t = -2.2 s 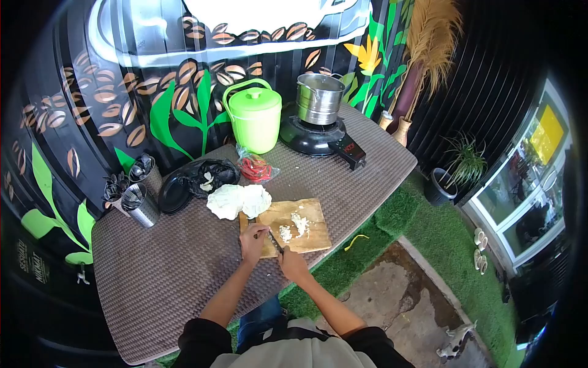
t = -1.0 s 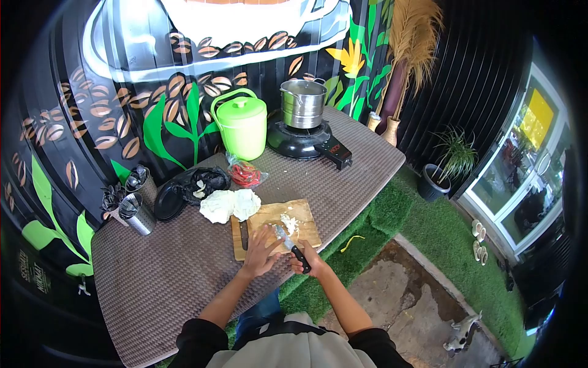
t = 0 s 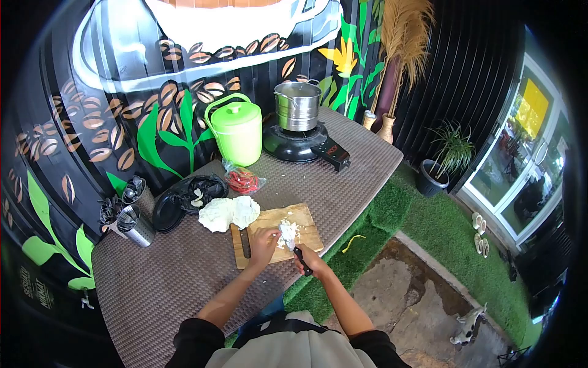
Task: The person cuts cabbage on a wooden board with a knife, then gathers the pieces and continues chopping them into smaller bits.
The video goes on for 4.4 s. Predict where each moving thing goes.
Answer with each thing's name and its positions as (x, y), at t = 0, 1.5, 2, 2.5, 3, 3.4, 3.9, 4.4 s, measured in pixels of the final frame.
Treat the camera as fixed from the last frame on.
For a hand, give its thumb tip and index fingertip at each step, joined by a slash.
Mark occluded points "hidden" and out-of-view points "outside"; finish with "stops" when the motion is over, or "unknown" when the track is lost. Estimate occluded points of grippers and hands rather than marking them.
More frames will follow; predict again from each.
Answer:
black-handled kitchen knife: (295, 248) (290, 239) (293, 242) (296, 239) (283, 247) (271, 249) (286, 243) (287, 251)
pale cabbage leaf: (245, 211) (245, 211) (245, 211) (245, 211) (246, 208) (244, 201) (246, 225) (251, 231)
left hand: (281, 237)/(278, 234) (289, 253)/(294, 239) (277, 237)/(276, 225) (273, 235)/(270, 235) (247, 227)/(249, 221) (247, 216)/(244, 211) (251, 236)/(246, 232) (256, 244)/(251, 239)
right hand: (299, 243)/(297, 256) (291, 247)/(300, 245) (295, 249)/(304, 248) (300, 249)/(309, 249) (284, 257)/(293, 259) (277, 258)/(282, 254) (291, 249)/(293, 244) (292, 260)/(294, 256)

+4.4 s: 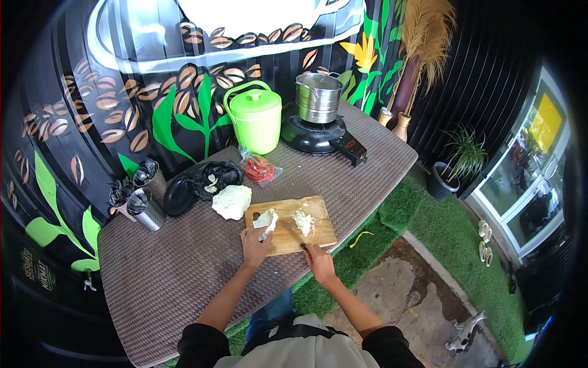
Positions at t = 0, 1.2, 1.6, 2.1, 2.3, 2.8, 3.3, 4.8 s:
black-handled kitchen knife: (301, 243) (292, 232) (288, 230) (291, 244) (292, 250) (291, 249) (294, 242) (293, 211)
pale cabbage leaf: (266, 221) (281, 224) (286, 227) (286, 227) (287, 229) (283, 226) (276, 212) (276, 212)
right hand: (307, 252)/(308, 249) (296, 237)/(298, 234) (291, 234)/(294, 232) (295, 253)/(299, 252) (296, 263)/(300, 257) (293, 260)/(298, 251) (298, 251)/(302, 247) (294, 221)/(298, 222)

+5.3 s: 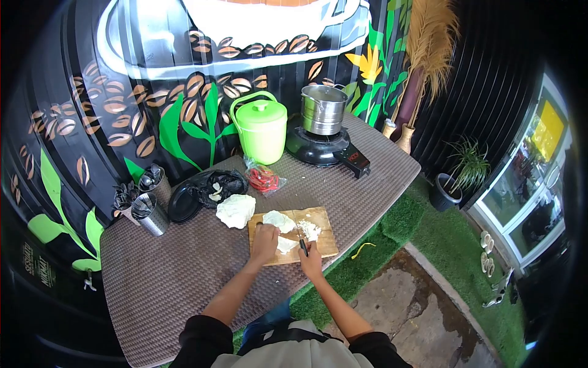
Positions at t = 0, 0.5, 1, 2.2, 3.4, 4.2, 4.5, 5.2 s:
black-handled kitchen knife: (301, 241) (293, 244) (297, 237) (304, 256) (302, 242) (298, 247) stops
pale cabbage leaf: (278, 221) (269, 206) (263, 207) stops
small cabbage leaf piece: (287, 245) (287, 245) (284, 242) (279, 232) (289, 239) stops
left hand: (280, 229)/(277, 232) (278, 223)/(268, 214) (284, 242)/(285, 237) (283, 234)/(276, 224) (289, 244)/(290, 236) stops
right hand: (300, 249)/(306, 247) (296, 253)/(300, 246) (297, 246)/(299, 242) (306, 265)/(308, 262) (302, 249)/(309, 249) (297, 256)/(304, 254) stops

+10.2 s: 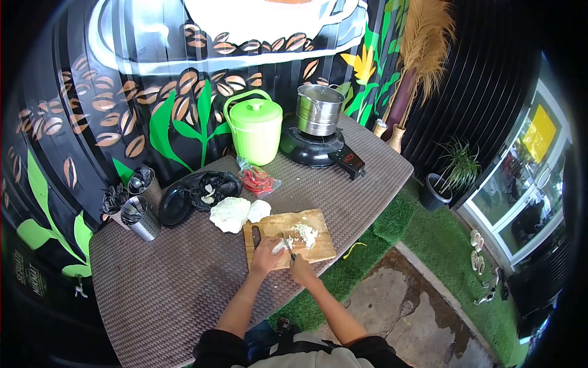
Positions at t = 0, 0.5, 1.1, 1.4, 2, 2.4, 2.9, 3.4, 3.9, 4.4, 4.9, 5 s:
right hand: (289, 263)/(295, 264) (290, 260)/(296, 259) (287, 261)/(295, 261) (287, 252)/(294, 255) (286, 256)/(293, 257) (285, 252)/(293, 251) (287, 258)/(295, 257) stops

